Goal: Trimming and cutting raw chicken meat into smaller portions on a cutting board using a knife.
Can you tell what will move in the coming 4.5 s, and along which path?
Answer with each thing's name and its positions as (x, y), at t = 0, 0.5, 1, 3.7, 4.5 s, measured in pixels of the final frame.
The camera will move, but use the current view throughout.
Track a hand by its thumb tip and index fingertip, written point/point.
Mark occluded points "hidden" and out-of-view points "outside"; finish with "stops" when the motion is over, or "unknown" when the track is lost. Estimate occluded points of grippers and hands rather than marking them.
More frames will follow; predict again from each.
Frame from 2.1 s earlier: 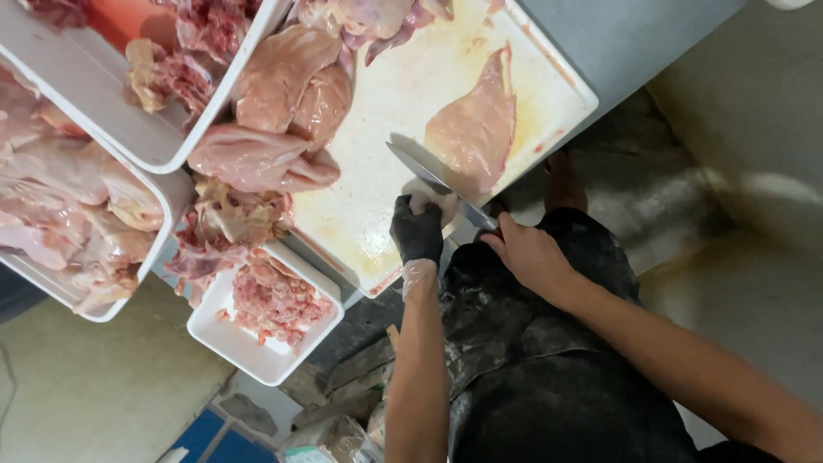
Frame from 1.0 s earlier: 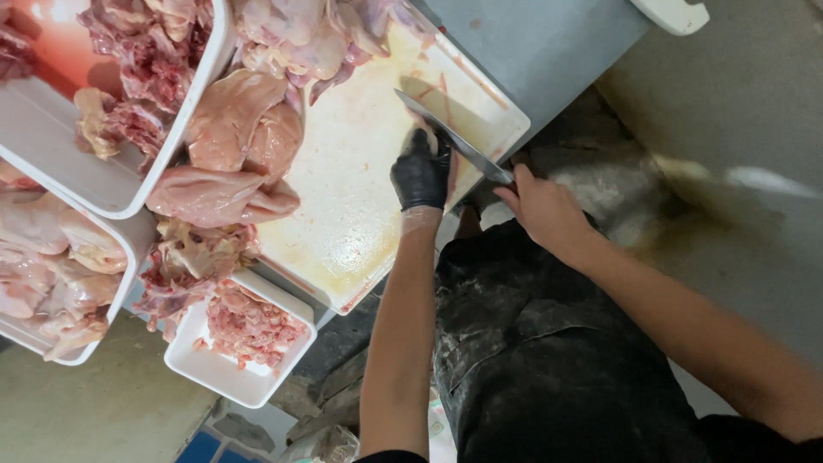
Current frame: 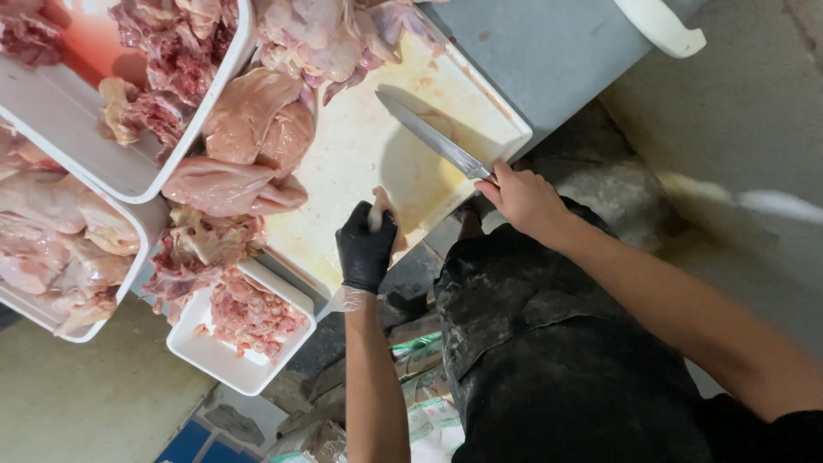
large chef's knife with dark handle: (449, 149) (562, 127) (569, 79) hidden (495, 200)
thin pointed chicken fillet: (386, 219) (357, 194) (357, 194) hidden hidden
left hand: (390, 214)/(381, 219) (466, 139)/(431, 109) (464, 172)/(461, 154) (381, 264)/(360, 262) (220, 176)/(205, 175)
right hand: (482, 187)/(502, 187) (590, 167)/(608, 183) (611, 116)/(629, 133) unknown

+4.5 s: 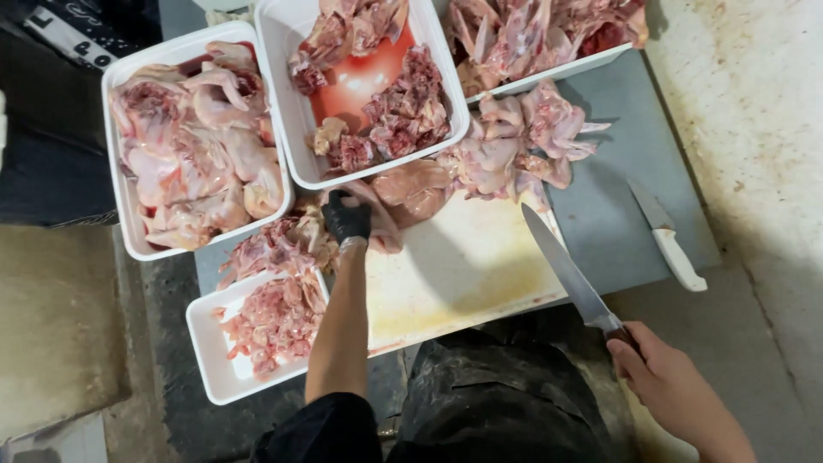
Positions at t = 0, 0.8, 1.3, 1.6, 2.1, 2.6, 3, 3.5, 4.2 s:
large chef's knife with dark handle: (581, 291) (568, 280) (572, 278) (537, 278) (519, 312) (478, 333) (466, 310) (440, 299) (459, 326)
boneless chicken breast: (370, 212) (476, 258) (482, 259) stops
small chicken tenderloin strip: hidden hidden hidden hidden (459, 243) (394, 245) (412, 276) (411, 274) (417, 281)
left hand: (360, 201)/(350, 196) (453, 271)/(447, 268) (481, 244)/(468, 243) (483, 250)/(476, 246) (468, 240)/(467, 237) (411, 252)/(394, 241) (422, 293)/(401, 268) (431, 285)/(405, 263) (433, 291)/(404, 267)
right hand: (613, 340)/(616, 362) (603, 302)/(618, 316) (602, 300)/(615, 320) (558, 297)/(562, 314) (540, 327)/(547, 343) (501, 348)/(516, 362) (489, 338)/(502, 347) (458, 329)/(470, 332) (481, 351)/(492, 351)

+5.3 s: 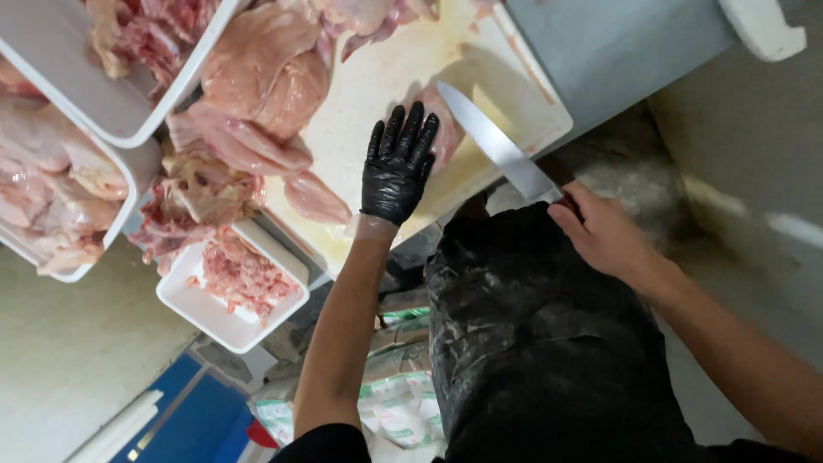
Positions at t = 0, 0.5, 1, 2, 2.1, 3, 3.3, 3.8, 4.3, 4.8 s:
large chef's knife with dark handle: (514, 162) (544, 161) (511, 130) (503, 201) (499, 198) (464, 246) (459, 284) (474, 188) (456, 242) (547, 183)
boneless chicken breast: (431, 129) (488, 129) (487, 130) (505, 145) (505, 148) (495, 162) (475, 160) (467, 165) (467, 165) (497, 154)
thin chicken breast slice: hidden hidden hidden hidden hidden hidden hidden (382, 129) (285, 193) (317, 203)
left hand: (429, 158)/(433, 121) (488, 155)/(498, 114) (485, 164)/(494, 120) (492, 171)/(501, 128) (493, 171)/(501, 127) (507, 169)/(498, 109) (452, 120)/(456, 86) (360, 129)/(362, 118) (292, 199)/(265, 179) (495, 158)/(504, 110)
right hand: (555, 205)/(558, 208) (568, 202)/(573, 219) (520, 175)/(526, 162) (528, 238)/(533, 239) (522, 227)/(530, 229) (484, 280)/(494, 281) (488, 306)/(489, 295) (500, 226)/(510, 239) (490, 261)/(504, 274) (562, 222)/(559, 234)

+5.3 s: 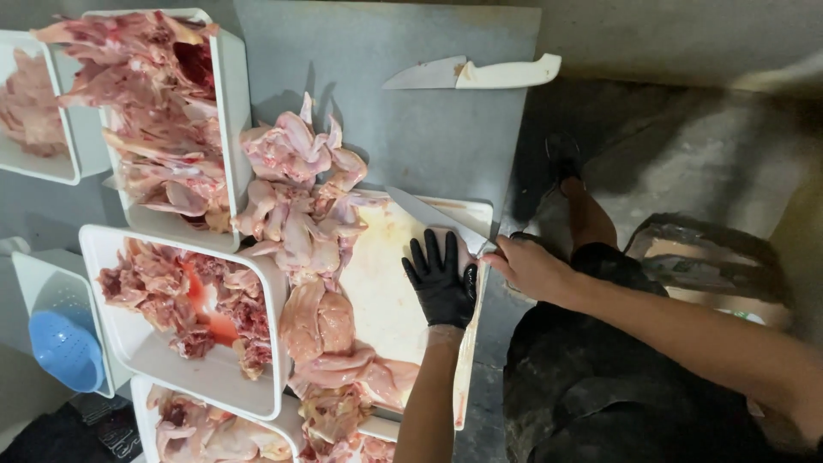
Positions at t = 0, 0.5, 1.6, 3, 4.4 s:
large chef's knife with dark handle: (455, 230) (501, 270) (466, 269) (487, 309) (449, 296)
boneless chicken breast: (450, 261) (450, 266) (443, 262) (451, 268) (434, 272)
left hand: (475, 265)/(452, 234) (475, 273)/(463, 242) (477, 265)/(449, 233) (492, 279)/(459, 240) (376, 283)/(364, 275)
right hand: (487, 256)/(499, 243) (528, 284)/(535, 276) (486, 280)/(499, 267) (504, 313)/(523, 315) (474, 307)/(498, 315)

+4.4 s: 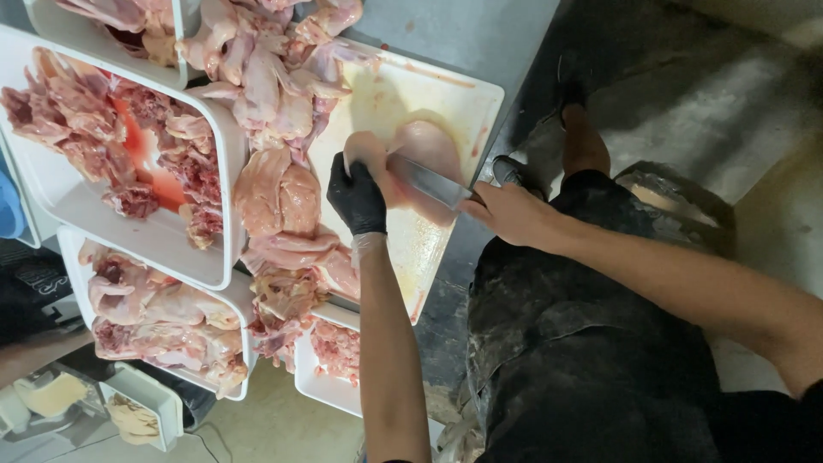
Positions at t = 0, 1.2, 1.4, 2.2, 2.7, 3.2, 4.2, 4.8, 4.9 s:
large chef's knife with dark handle: (437, 188) (452, 212) (464, 210) outside (488, 110) (503, 114) (495, 163) (473, 166) (478, 177)
boneless chicken breast: (428, 165) (428, 165) (428, 165) (428, 165) (413, 159) (440, 127) (439, 147) (435, 136) (433, 139)
thin chicken breast slice: (339, 271) (339, 271) (358, 271) outside hidden hidden hidden hidden hidden
thin chicken breast slice: (370, 159) (342, 250) (347, 241) outside hidden hidden hidden hidden hidden
left hand: (354, 165)/(340, 154) (348, 249)/(324, 260) (358, 241)/(346, 251) outside (436, 170)/(404, 137) (464, 136)/(440, 91) (464, 151)/(451, 106) (471, 150)/(450, 99) (472, 151)/(451, 100)
right hand: (463, 203)/(486, 218) (491, 230)/(523, 237) (507, 228)/(534, 239) (568, 9)/(599, 30) (531, 112)/(547, 114) (542, 129)/(556, 155) (529, 175)/(545, 191) (490, 175)/(499, 173) (498, 186)/(510, 186)

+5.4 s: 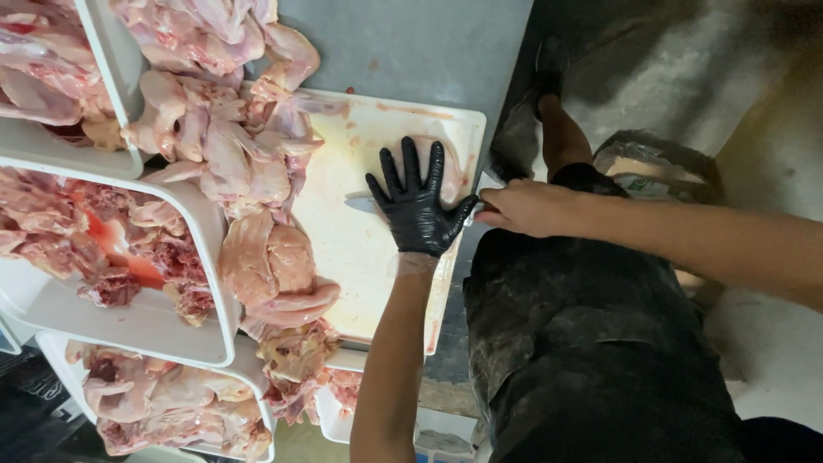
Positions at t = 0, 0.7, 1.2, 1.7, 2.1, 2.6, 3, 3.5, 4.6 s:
large chef's knife with dark handle: (444, 211) (480, 247) (497, 301) (500, 286) (449, 217) (463, 277) (494, 181) (506, 161) (487, 184)
boneless chicken breast: (431, 177) (437, 183) (428, 192) (418, 199) (418, 199) (418, 199) (418, 199) (412, 222) (348, 252)
broad chicken breast slice: hidden hidden hidden (382, 195) (360, 218) (319, 278) (325, 287) hidden (330, 290)
left hand: (474, 201)/(439, 145) (477, 192)/(437, 146) (416, 178)/(400, 153) (361, 185)/(350, 175) (334, 211)/(319, 199) (299, 283)/(280, 282) (400, 203)/(353, 174) (415, 224)/(396, 218) (334, 273)/(323, 284)
right hand: (476, 216)/(498, 215) (514, 257)/(517, 257) (541, 299)/(542, 297) (548, 281)/(552, 282) (491, 235)/(512, 244) (503, 291)/(511, 272) (536, 218)/(550, 230) (546, 197)/(562, 216) (531, 227)/(542, 241)

